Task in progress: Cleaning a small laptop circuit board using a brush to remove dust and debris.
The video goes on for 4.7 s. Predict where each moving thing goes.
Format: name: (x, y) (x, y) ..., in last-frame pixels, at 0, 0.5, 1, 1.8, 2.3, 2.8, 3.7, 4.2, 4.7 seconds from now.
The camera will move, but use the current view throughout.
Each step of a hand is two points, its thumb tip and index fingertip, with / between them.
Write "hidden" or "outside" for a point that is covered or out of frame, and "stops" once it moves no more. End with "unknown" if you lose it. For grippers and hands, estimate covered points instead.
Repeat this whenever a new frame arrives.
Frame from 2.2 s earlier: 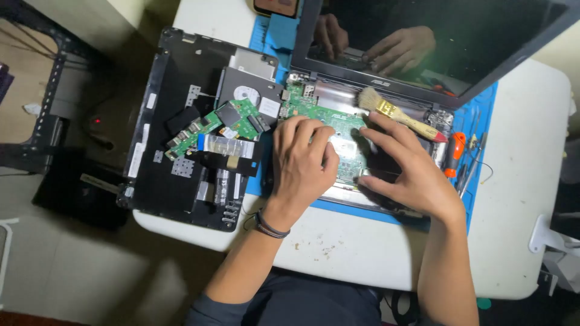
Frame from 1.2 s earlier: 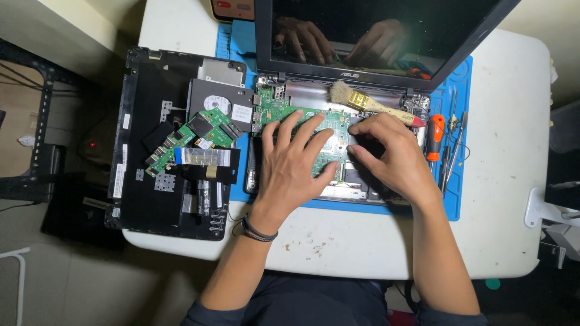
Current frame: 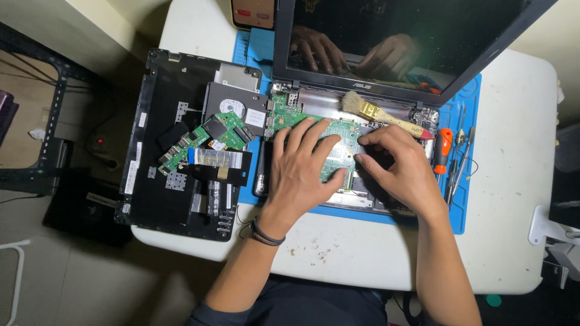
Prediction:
flat ribbon cable with blue tab: (216, 158) (216, 158) (216, 158) (216, 158) (216, 158) (216, 158) (207, 157) (213, 159) (285, 165)
left hand: (342, 170)/(338, 138) (342, 170)/(337, 139) (343, 168)/(337, 141) (339, 159)/(337, 142) (339, 143)/(334, 137) (337, 144)/(325, 138) (280, 136)/(282, 139) (335, 148)/(326, 148) (341, 147)/(332, 139)
right hand: (360, 157)/(360, 141) (359, 157)/(359, 144) (382, 147)/(385, 150) (364, 159)/(369, 151) (362, 159)/(368, 153) (303, 160)/(296, 152) (224, 173)/(233, 156) (231, 173)/(235, 156) (304, 157)/(310, 149)

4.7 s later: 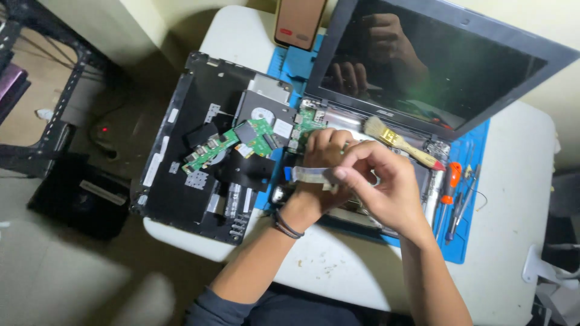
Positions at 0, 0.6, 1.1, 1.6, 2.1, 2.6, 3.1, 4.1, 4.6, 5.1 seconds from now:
wooden paintbrush with red tip: (404, 146) (404, 146) (402, 147) (400, 155) (424, 150) (441, 137) (450, 163) (433, 171) (430, 178) (428, 179)
flat ribbon cable with blue tab: (314, 176) (372, 160) (368, 164) (360, 158) (355, 143) (366, 150) (368, 157) (363, 154) stops
left hand: (362, 166)/(355, 157) (376, 163)/(372, 173) (370, 160)/(354, 174) (365, 155)/(367, 140) (356, 147)/(357, 135) (366, 151)/(365, 149) (366, 158)/(371, 155) (369, 160)/(362, 165) (367, 158)/(357, 166) (370, 158)/(355, 166)
right hand: (334, 171)/(341, 164) (385, 165)/(391, 162) (415, 158)/(422, 150) (415, 162)/(419, 157) (447, 157)/(440, 158) (455, 163)/(475, 157) (490, 169)/(491, 167) (468, 177)/(466, 177) (465, 182)/(462, 183) (468, 181)/(467, 184)

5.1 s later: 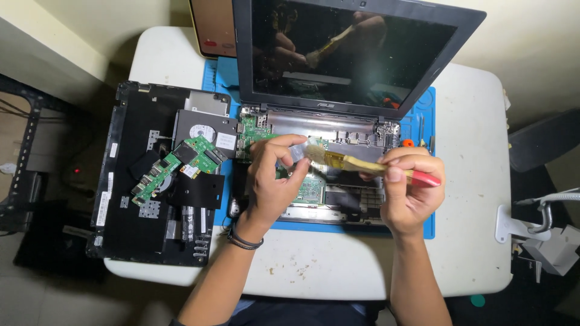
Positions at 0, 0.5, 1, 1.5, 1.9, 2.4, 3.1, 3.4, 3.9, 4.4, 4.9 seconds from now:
wooden paintbrush with red tip: (369, 167) (380, 152) (369, 159) (376, 166) (360, 172) (386, 161) (366, 170) (370, 174) (384, 164) (373, 166) (347, 174)
flat ribbon cable with blue tab: (298, 154) (299, 154) (303, 150) (305, 157) (303, 159) (308, 155) (307, 158) (301, 145) (300, 150) (278, 154) (297, 168)
left hand: (306, 157)/(289, 169) (311, 158)/(293, 162) (308, 156)/(301, 132) (308, 154)/(309, 140) (308, 157)/(298, 125) (305, 156)/(292, 124) (306, 157)/(295, 128) (298, 152)/(289, 129) (293, 146)/(282, 131) (270, 143)/(281, 114) (290, 146)/(315, 127)
right hand: (398, 164)/(399, 166) (408, 150)/(408, 150) (399, 163)/(401, 164) (403, 183)/(407, 177) (387, 183)/(393, 181) (413, 171)/(414, 173) (396, 177)/(401, 179) (395, 175)/(399, 178) (403, 172)/(409, 173) (402, 167)/(403, 167) (366, 182)/(372, 183)

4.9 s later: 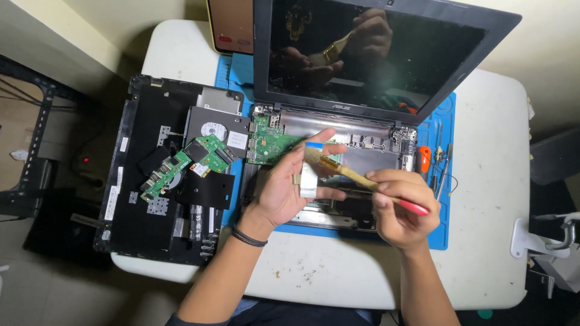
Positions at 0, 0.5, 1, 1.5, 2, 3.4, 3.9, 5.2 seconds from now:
wooden paintbrush with red tip: (362, 181) (391, 182) (384, 179) (374, 184) (347, 199) (353, 174) (363, 175) (402, 173)
flat ribbon cable with blue tab: (309, 172) (310, 171) (308, 169) (304, 175) (298, 169) (304, 186) (328, 183) (327, 155)
left hand: (303, 148)/(330, 129) (310, 150)/(335, 127) (307, 151)/(328, 127) (304, 149)/(329, 127) (296, 144)/(318, 123) (273, 146)/(285, 122) (308, 170)/(326, 141) (327, 168)/(336, 150)
right hand: (382, 191)/(388, 191) (413, 190)/(418, 190) (400, 180)/(406, 183) (393, 194)/(399, 194) (360, 203)/(366, 201) (330, 209)/(335, 195) (346, 189)/(345, 186) (447, 196)/(439, 180)

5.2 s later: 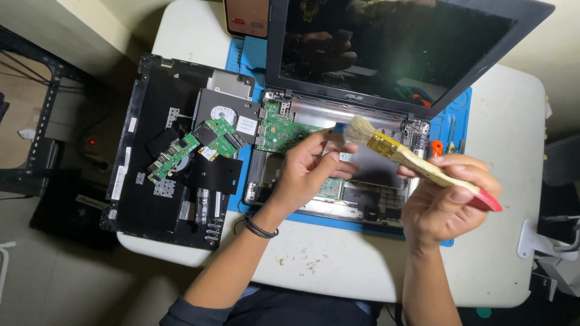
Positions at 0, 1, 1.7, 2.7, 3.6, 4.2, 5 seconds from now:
wooden paintbrush with red tip: (417, 163) (395, 172) (404, 170) (371, 177) (396, 170) (364, 181) (387, 181)
flat ribbon cable with blue tab: (339, 143) (338, 138) (320, 133) (314, 128) (308, 140) (303, 143) (314, 154)
left hand: (338, 155)/(348, 138) (337, 155)/(342, 130) (319, 138)/(339, 127) (310, 136)/(328, 117) (309, 142)/(313, 147) (302, 135)/(314, 154) (315, 147)/(352, 140)
right hand: (463, 188)/(454, 171) (438, 182)/(433, 178) (431, 179)/(426, 176) (392, 201)/(387, 192) (427, 181)/(422, 176) (389, 198)/(386, 190) (411, 194)/(407, 185)

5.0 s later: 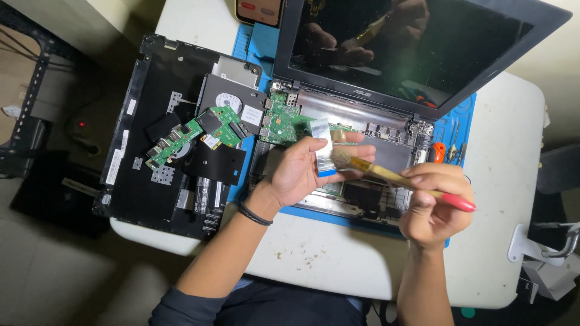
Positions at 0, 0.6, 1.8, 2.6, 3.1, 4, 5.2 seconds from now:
wooden paintbrush with red tip: (397, 179) (378, 185) (369, 191) (382, 183) (415, 170) (438, 166) (407, 167)
flat ribbon cable with blue tab: (323, 148) (319, 144) (326, 147) (327, 152) (335, 161) (357, 156) (350, 133)
left hand: (325, 141)/(362, 136) (324, 143)/(361, 138) (324, 129)/(363, 140) (327, 129)/(366, 141) (334, 138)/(360, 173) (358, 154)/(361, 146) (337, 141)/(350, 129)
right hand: (422, 193)/(416, 184) (397, 201)/(394, 194) (390, 212)/(387, 200) (400, 203)/(396, 192) (449, 191)/(437, 176) (486, 188)/(473, 179) (430, 178)/(422, 172)

